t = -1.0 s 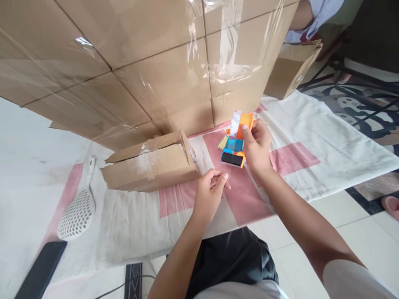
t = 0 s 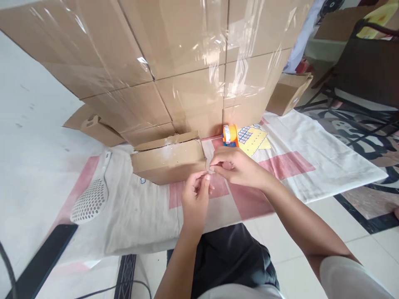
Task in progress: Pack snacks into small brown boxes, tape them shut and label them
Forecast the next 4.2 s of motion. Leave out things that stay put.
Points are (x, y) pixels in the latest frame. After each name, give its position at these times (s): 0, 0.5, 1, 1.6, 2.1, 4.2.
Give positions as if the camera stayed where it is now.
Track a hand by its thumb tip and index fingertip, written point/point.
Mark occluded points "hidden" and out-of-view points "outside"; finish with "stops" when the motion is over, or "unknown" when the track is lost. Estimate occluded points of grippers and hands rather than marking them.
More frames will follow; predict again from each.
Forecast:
small brown cardboard box: (170, 159) (181, 162) (176, 160) (168, 151) stops
yellow sheet of blue-edged labels: (251, 140) (251, 140) (251, 140) (249, 140) (248, 141) (236, 169)
strip of clear tape: (210, 170) (168, 142) (166, 143) (164, 143) (164, 143) hidden
left hand: (207, 174)/(204, 173) (169, 146)/(160, 143) (167, 146)/(162, 149) (247, 181)/(248, 171) (236, 164)/(236, 162) unknown
right hand: (213, 168)/(217, 176) (173, 138)/(173, 142) (170, 141)/(170, 138) (257, 136)/(260, 142) (263, 140)/(266, 136) (233, 159)/(240, 166)

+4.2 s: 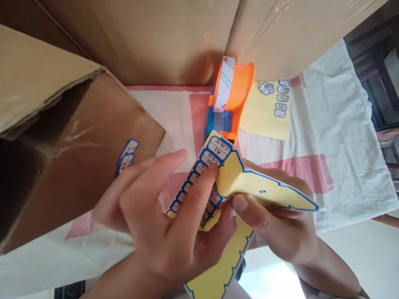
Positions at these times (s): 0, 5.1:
yellow sheet of blue-edged labels: (228, 203) (258, 191)
right hand: (230, 199)/(245, 225) outside

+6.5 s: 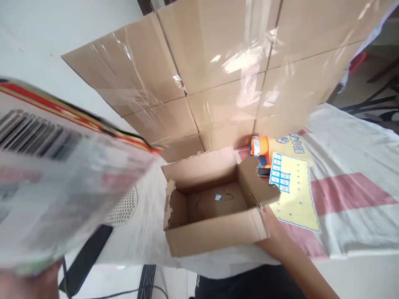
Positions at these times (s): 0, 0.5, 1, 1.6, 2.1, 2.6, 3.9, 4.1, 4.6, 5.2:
small brown cardboard box: (215, 203) (217, 213) (200, 196) (189, 194) (191, 199) (190, 180) (193, 179) stops
orange and blue tape dispenser: (261, 154) (261, 154) (261, 154) (261, 154) (261, 154) (261, 154) (273, 177) (274, 178) (273, 163) (260, 147)
white and red snack bag: hidden (217, 186) (198, 179) (188, 188) (188, 188) hidden hidden hidden hidden hidden
strip of clear tape: hidden hidden hidden hidden hidden hidden (256, 209) (263, 210) (268, 232) (258, 233)
right hand: (246, 226)/(241, 199) (246, 224)/(249, 193) (246, 218)/(255, 186) (227, 183)/(212, 169) (218, 177)/(205, 159) (237, 167)/(227, 150) (278, 180)/(284, 192) (287, 176)/(287, 189) (290, 148)/(289, 157) (271, 131)/(269, 141)

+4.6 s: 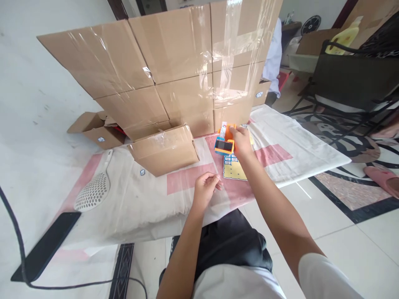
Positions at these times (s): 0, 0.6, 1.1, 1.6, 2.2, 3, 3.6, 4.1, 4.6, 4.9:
orange and blue tape dispenser: (225, 139) (218, 130) (216, 136) stops
strip of clear tape: (219, 180) (212, 183) (204, 179) (195, 184) (214, 195) (203, 175) (164, 135) stops
left hand: (221, 176)/(219, 183) (215, 177)/(213, 185) (205, 180)/(207, 183) (195, 187)/(198, 188) (212, 202)/(209, 201) (198, 187)/(194, 184) (168, 144)/(162, 149) (172, 153)/(168, 154) (188, 158)/(178, 146) (237, 175)/(230, 157)
right hand: (231, 124)/(232, 131) (221, 115)/(221, 124) (208, 159)/(210, 177) (190, 170)/(186, 184) (215, 187)/(215, 175) (203, 160)/(209, 145) (159, 122)/(153, 107) (169, 127)/(161, 105) (244, 139)/(248, 137) (239, 144)/(242, 140)

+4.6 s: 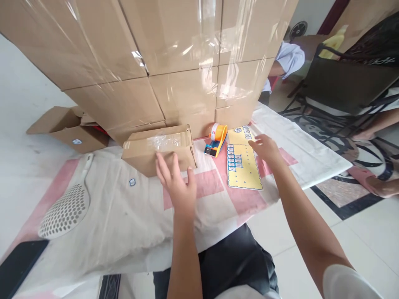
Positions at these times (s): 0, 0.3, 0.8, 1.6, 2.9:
yellow sheet of blue-edged labels: (243, 166) (242, 166) (229, 176) (228, 168) (240, 152)
small blue-edged label sticker: hidden hidden hidden (217, 167) (205, 169)
left hand: (190, 167)/(178, 152) (242, 182)/(234, 163) (216, 165)/(211, 155) (221, 174)/(223, 162) (199, 172)/(203, 166)
right hand: (249, 142)/(252, 140) (244, 148)/(247, 143) (231, 170)/(226, 169) (223, 170)/(222, 166) (244, 158)/(239, 158)

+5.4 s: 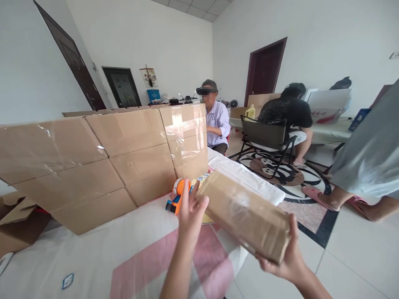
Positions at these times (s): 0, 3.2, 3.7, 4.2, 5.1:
small brown cardboard box: (19, 223) hidden (84, 231) stops
left hand: (203, 195)/(186, 179) outside unknown

